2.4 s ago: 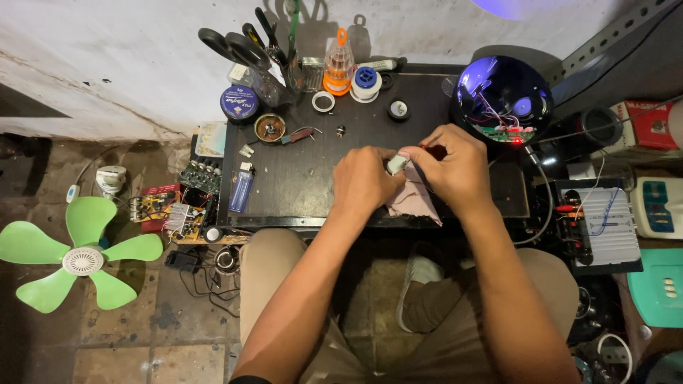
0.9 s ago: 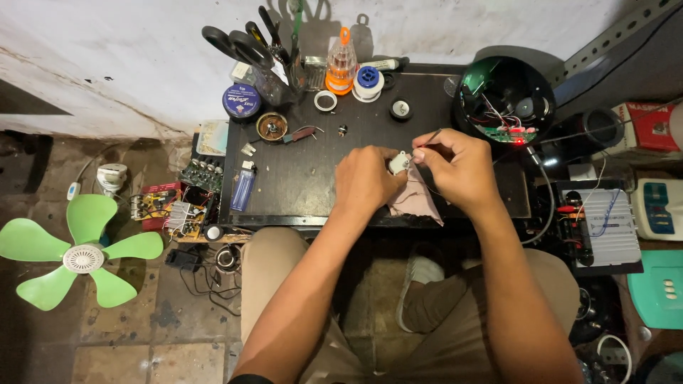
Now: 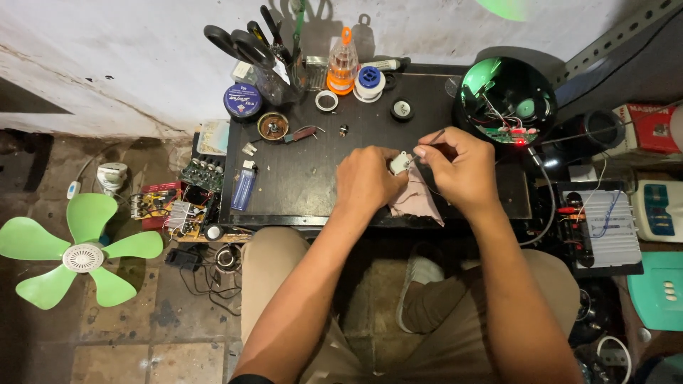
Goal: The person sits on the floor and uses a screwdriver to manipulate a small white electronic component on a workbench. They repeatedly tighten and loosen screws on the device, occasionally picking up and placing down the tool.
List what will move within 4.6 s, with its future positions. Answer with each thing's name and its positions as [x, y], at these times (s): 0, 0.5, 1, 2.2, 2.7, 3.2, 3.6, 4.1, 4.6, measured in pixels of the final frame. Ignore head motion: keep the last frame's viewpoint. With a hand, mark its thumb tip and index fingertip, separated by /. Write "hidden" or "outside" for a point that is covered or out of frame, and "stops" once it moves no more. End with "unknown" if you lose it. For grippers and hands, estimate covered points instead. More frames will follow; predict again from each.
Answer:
right hand: [422, 147]/[421, 142] [415, 147]/[423, 142] [421, 145]/[419, 141] [420, 145]/[428, 149] [425, 148]/[432, 149] [420, 150]/[427, 153] [411, 156]/[432, 160] [417, 160]/[416, 156] [413, 153]/[427, 154]

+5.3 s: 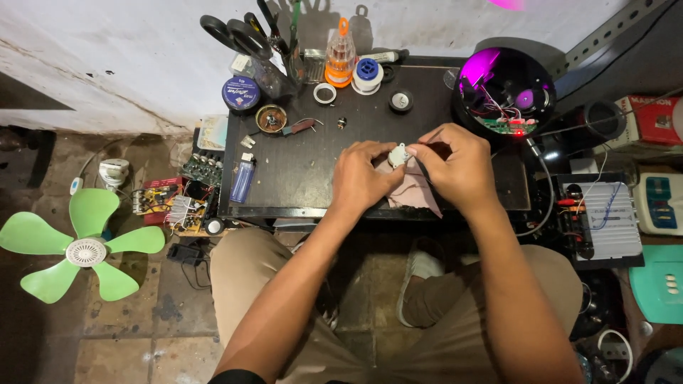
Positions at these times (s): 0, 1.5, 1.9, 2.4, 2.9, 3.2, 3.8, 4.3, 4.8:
thin metal screwdriver: [430, 139] [416, 130] [414, 129] [414, 129] [421, 129] [431, 125] [435, 133] [431, 134] [426, 134]
right hand: [414, 145]/[421, 145] [400, 138]/[401, 137] [395, 133]/[401, 133] [392, 131]/[401, 134] [396, 134]/[406, 134] [410, 128]/[418, 127] [417, 134]/[423, 135] [413, 135]/[422, 137] [411, 132]/[431, 139]

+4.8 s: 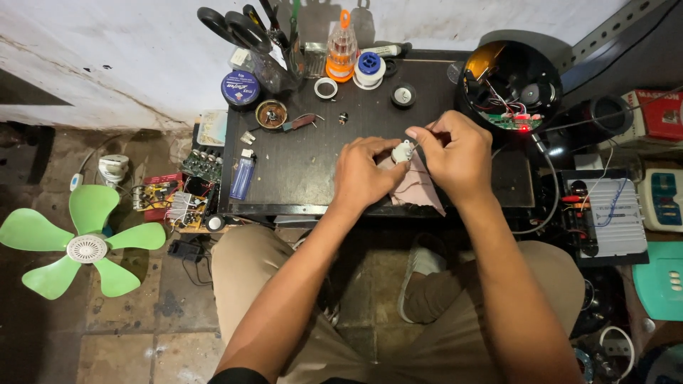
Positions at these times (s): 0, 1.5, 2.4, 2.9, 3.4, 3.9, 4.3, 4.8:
right hand: [414, 127]/[435, 135] [419, 131]/[419, 132] [416, 139]/[418, 141] [414, 140]/[418, 142] [413, 140]/[417, 141] [414, 142]/[418, 140] [415, 140]/[421, 142] [415, 139]/[422, 145]

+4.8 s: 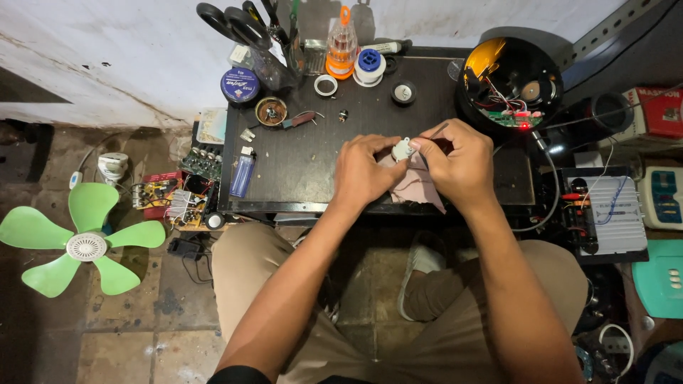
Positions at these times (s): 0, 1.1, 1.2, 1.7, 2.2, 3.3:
thin metal screwdriver: [435, 132] [423, 122] [423, 123] [421, 122] [417, 122] [442, 122]
right hand: [415, 136]/[423, 142] [405, 125]/[414, 133] [404, 126]/[410, 131] [400, 126]/[408, 133] [399, 127]/[405, 130] [425, 126]/[428, 131]

